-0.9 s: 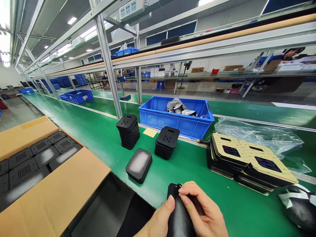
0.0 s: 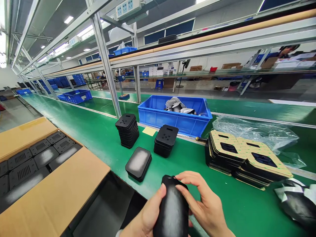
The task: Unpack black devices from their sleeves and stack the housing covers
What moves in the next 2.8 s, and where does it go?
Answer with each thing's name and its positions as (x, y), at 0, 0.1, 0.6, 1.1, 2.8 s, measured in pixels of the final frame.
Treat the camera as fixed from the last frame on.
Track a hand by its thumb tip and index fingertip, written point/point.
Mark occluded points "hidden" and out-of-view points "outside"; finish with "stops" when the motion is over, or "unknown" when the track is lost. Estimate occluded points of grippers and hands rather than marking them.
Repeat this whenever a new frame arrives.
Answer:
black housing cover: (173, 209) (176, 212) (176, 215) (177, 187) (167, 177)
black and white protective sleeve: hidden hidden (176, 215) (184, 189) (180, 182)
left hand: (162, 181)/(191, 211) (164, 186)/(196, 219) (164, 185)/(201, 223) (184, 199)/(175, 169) (176, 191)/(178, 169)
right hand: (181, 185)/(182, 186) (180, 183)/(181, 186) (178, 183)/(178, 190) (184, 181)/(184, 196) (185, 172)/(177, 196)

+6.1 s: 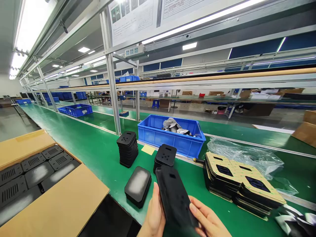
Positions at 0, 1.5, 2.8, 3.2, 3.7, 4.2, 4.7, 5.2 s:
black housing cover: (175, 199) (168, 151) stops
black housing cover: (138, 183) (172, 218) (178, 233) (176, 232) (174, 231) (178, 232) (176, 230) (175, 230)
left hand: (156, 183)/(171, 182) (162, 199)/(177, 204) (168, 212)/(184, 207) (170, 211)/(187, 213) (168, 211)/(185, 211) (168, 202)/(177, 197) (161, 201)/outside (167, 205)/(198, 236)
right hand: (188, 197)/(181, 197) (185, 197)/(175, 193) (179, 210)/(181, 211) (179, 207)/(179, 208) (177, 210)/(177, 213) (184, 209)/(177, 204) (183, 204)/(183, 211) (179, 201)/(178, 209)

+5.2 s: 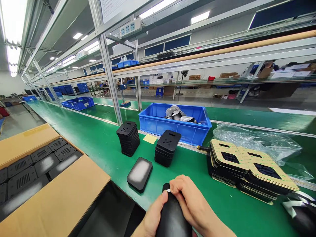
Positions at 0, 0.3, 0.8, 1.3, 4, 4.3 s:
black housing cover: (173, 215) (162, 198) (168, 192) (158, 186) (151, 179) (163, 184)
black and white protective sleeve: (173, 214) (165, 187) (173, 189) (169, 180) hidden hidden
left hand: (166, 192)/(196, 220) (165, 189)/(167, 174) (175, 203)/(167, 170) (165, 186)/(159, 162) (139, 165)/(145, 154) (148, 163)/(164, 166)
right hand: (178, 188)/(176, 196) (183, 182)/(181, 179) (175, 185)/(171, 202) (179, 177)/(175, 195) unknown

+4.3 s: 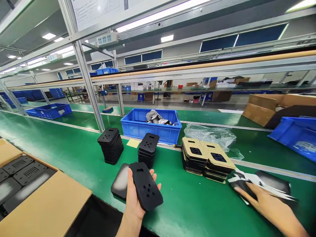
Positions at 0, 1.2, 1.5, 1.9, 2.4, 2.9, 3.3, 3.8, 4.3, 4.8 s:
black housing cover: (146, 186) (147, 188) (145, 189) (145, 187) (152, 143) (148, 140) stops
black housing cover: (121, 180) (121, 180) (121, 180) (121, 180) (121, 180) (118, 176) (138, 187) (144, 202) (134, 208) (139, 210)
left hand: (131, 168)/(146, 168) (135, 186)/(142, 169) (138, 188)/(145, 169) (133, 178)/(151, 176) (133, 186)/(118, 164) (129, 185)/(115, 166) (158, 199)/(135, 173) (143, 191)/(155, 183) (141, 185)/(156, 182) (145, 190)/(159, 187)

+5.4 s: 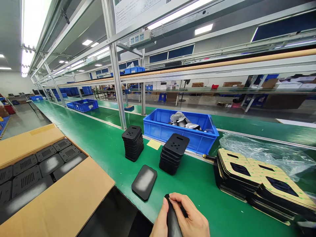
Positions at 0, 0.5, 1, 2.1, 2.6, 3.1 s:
black housing cover: (173, 218) (178, 221) (181, 225) (176, 229) (172, 215) (176, 205)
black and white protective sleeve: hidden hidden hidden (176, 222) (172, 197) (178, 195)
left hand: (166, 198)/(180, 199) (168, 199)/(183, 200) (171, 202)/(185, 201) (167, 195)/(196, 226) (172, 201)/(168, 179) (165, 195)/(162, 172)
right hand: (173, 201)/(170, 201) (174, 201)/(170, 192) (177, 200)/(175, 202) (175, 195)/(174, 202) (170, 190)/(171, 206) (188, 190)/(186, 208)

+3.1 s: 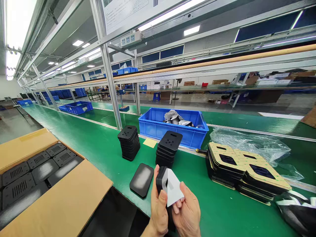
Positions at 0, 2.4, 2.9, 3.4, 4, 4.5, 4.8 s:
black housing cover: (163, 190) (165, 200) (175, 201) (173, 191) (170, 138) stops
black housing cover: (142, 180) (142, 180) (142, 180) (142, 180) (145, 174) (166, 184) (175, 203)
black and white protective sleeve: (173, 188) hidden outside hidden hidden hidden hidden
left hand: (161, 189)/(158, 169) (165, 197)/(161, 172) (154, 173)/(178, 180) (150, 168)/(171, 170) (149, 187)/(137, 164) (174, 201)/(151, 169) (167, 187)/(166, 177)

